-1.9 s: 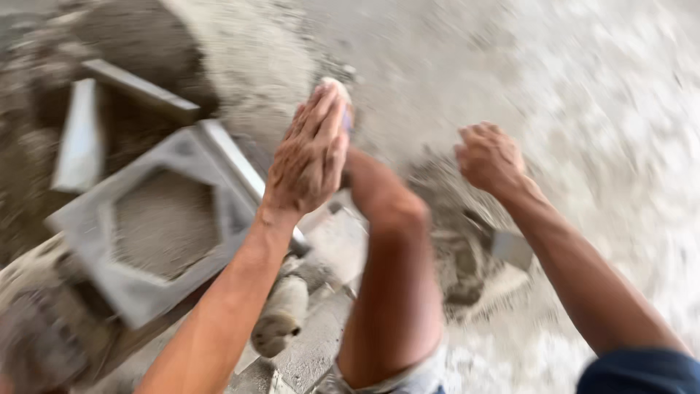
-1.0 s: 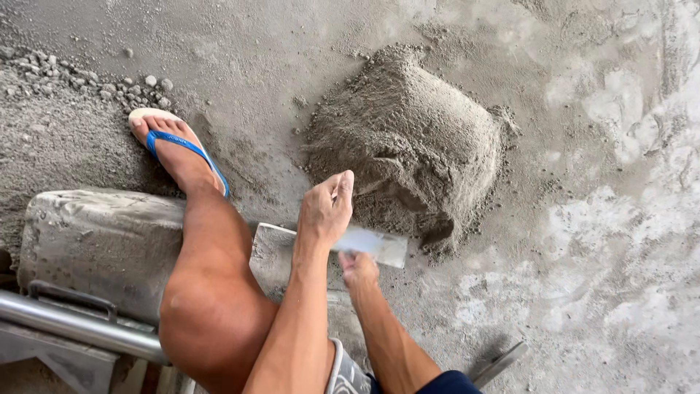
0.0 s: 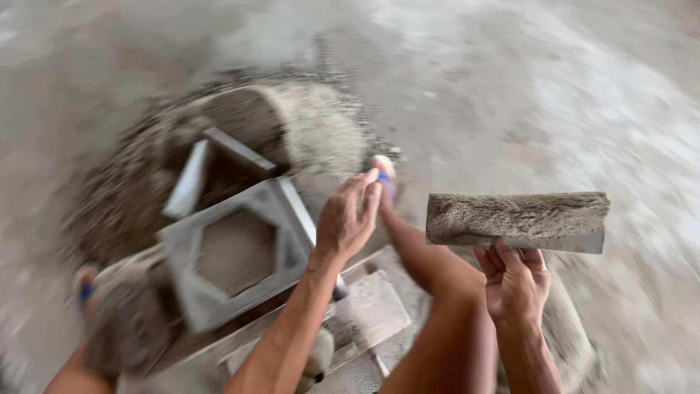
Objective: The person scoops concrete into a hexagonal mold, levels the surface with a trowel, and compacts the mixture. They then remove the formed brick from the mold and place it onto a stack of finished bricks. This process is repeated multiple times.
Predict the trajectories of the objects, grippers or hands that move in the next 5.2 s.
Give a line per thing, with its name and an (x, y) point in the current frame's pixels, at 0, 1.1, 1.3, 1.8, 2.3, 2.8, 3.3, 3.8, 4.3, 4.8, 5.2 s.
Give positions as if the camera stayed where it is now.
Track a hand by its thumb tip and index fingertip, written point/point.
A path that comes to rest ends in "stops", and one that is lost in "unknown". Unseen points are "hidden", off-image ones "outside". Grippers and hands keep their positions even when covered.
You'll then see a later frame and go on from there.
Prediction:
flat rectangular metal trowel: (516, 228) (167, 247) (171, 203) (171, 214) (229, 200) (161, 295) (260, 212) (341, 200) (554, 287) (510, 313) hidden
left hand: (379, 187)/(379, 172) (106, 284)/(119, 254) (118, 279)/(129, 251) (140, 264)/(146, 243) (145, 265)/(146, 242) (70, 312)/(70, 280) (159, 267)/(158, 244) (250, 221)/(256, 211) (567, 248)/(559, 244) (292, 235)/(296, 231) (128, 316)/(92, 326)
right hand: (500, 245)/(511, 243) (218, 217)/(211, 223) (244, 204)/(239, 194) (222, 219)/(229, 186) (260, 207)/(272, 191) (199, 290)/(216, 275) (281, 220)/(302, 221) (369, 217)/(386, 195) (568, 282)/(572, 271) (331, 227)/(337, 238) (142, 313)/(137, 304)

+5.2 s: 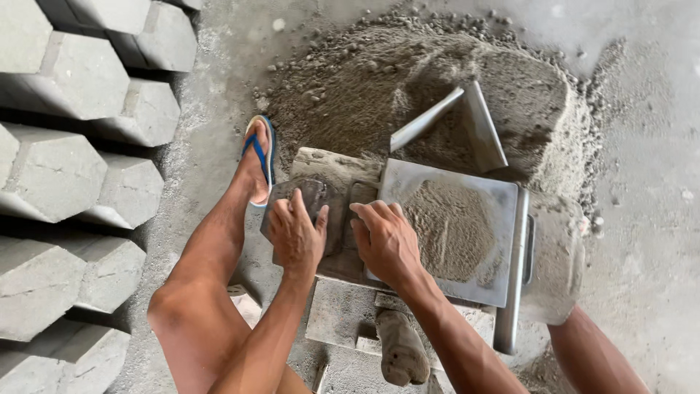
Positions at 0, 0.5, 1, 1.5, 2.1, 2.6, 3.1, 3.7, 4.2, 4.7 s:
hexagonal metal press lid: (295, 213) (277, 212) (436, 234) (437, 231) (442, 232) stops
steel pipe: (512, 269) (512, 269) (514, 269) (512, 270) (540, 285) (487, 268) (494, 270) (505, 241) (476, 279) (476, 292)
left hand: (325, 207)/(296, 193) (301, 197)/(276, 182) (480, 256)/(486, 224) (483, 250)/(492, 221) (489, 250)/(487, 192) (442, 292)/(435, 203) (438, 285)/(429, 199) (441, 285)/(430, 201) (451, 288)/(435, 202) (452, 283)/(434, 197)
right hand: (357, 224)/(355, 212) (484, 241)/(484, 225) (536, 283)/(517, 290) (537, 281)/(518, 283) (558, 279)/(551, 267) (499, 240)/(480, 267) (490, 214)/(468, 244) (489, 245)/(486, 262) (475, 251)/(461, 282) (480, 260)/(469, 286)

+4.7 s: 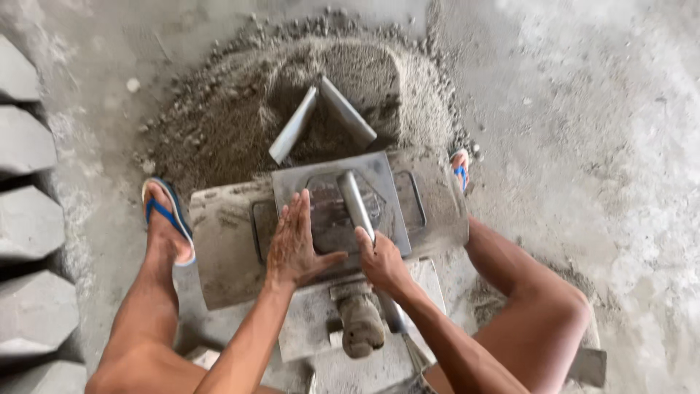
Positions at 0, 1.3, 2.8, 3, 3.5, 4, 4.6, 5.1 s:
square metal mold with hexagonal cavity: (340, 216) (340, 216) (340, 216) (340, 216) (340, 216) (340, 216) (340, 209) (368, 322)
hexagonal metal press lid: (340, 213) (340, 213) (340, 213) (340, 213) (340, 213) (340, 213) (341, 213) (368, 323)
steel pipe: (371, 250) (372, 249) (366, 238) (378, 250) (459, 194) stops
left hand: (350, 251)/(307, 189) (342, 238)/(303, 186) (346, 250)/(304, 187) (351, 249)/(307, 184) (440, 168)/(446, 165) (274, 170)/(272, 172) (251, 193)/(261, 211) (273, 285)/(280, 305)
right hand: (357, 224)/(363, 248) (357, 227)/(366, 250) (360, 233)/(361, 252) (373, 234)/(368, 258) (455, 187)/(468, 196) (436, 180)/(454, 160) (395, 158)/(393, 158) (426, 255)/(424, 254)

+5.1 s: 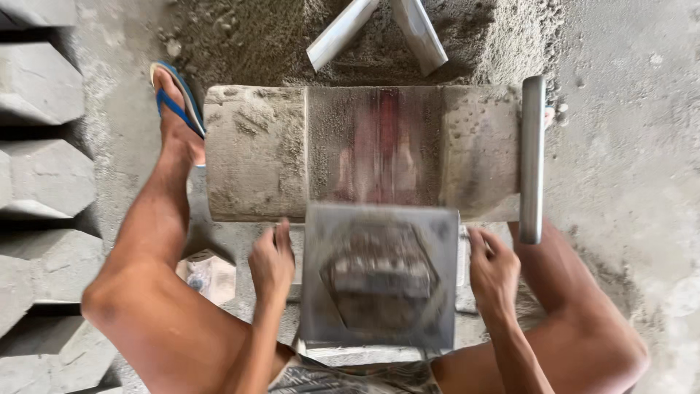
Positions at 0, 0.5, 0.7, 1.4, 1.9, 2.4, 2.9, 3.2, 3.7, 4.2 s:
square metal mold with hexagonal cavity: (380, 276) (375, 246) (373, 253) (366, 242) stops
hexagonal metal press lid: (380, 276) (376, 300) (376, 300) (376, 300) (375, 295) (236, 151) stops
hexagonal concrete brick: hidden (376, 240) (376, 240) (376, 240) (376, 240) (376, 240) (376, 240) (376, 240) (374, 264) hidden
left hand: (281, 208)/(286, 231) (302, 225)/(308, 238) (308, 219)/(309, 230) (386, 339)/(373, 286) (384, 333)/(372, 286) (245, 154)/(215, 154) (256, 233)/(283, 228) (291, 254)/(330, 245) (269, 229)/(317, 208) unknown
right hand: (471, 219)/(468, 216) (452, 233)/(438, 239) (444, 225)/(434, 231) (399, 333)/(404, 295) (396, 322)/(399, 294) (241, 132)/(227, 129) (423, 229)/(416, 211) (464, 265)/(439, 247) (448, 232)/(412, 209) unknown

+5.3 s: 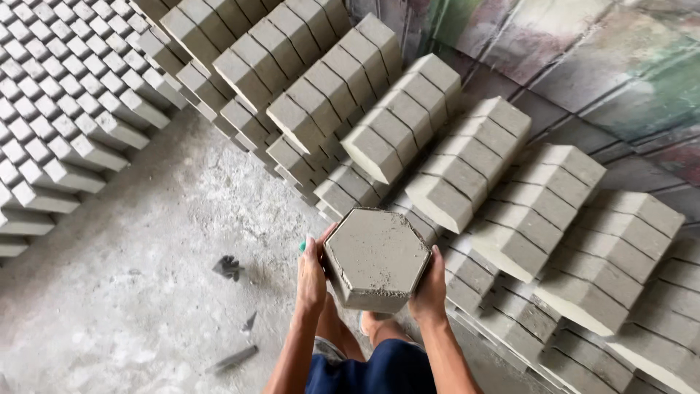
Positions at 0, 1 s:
hexagonal concrete brick: (375, 257) (355, 169)
left hand: (310, 235)/(335, 226) (332, 147)/(333, 160)
right hand: (432, 261)/(413, 249) (379, 190)/(382, 195)

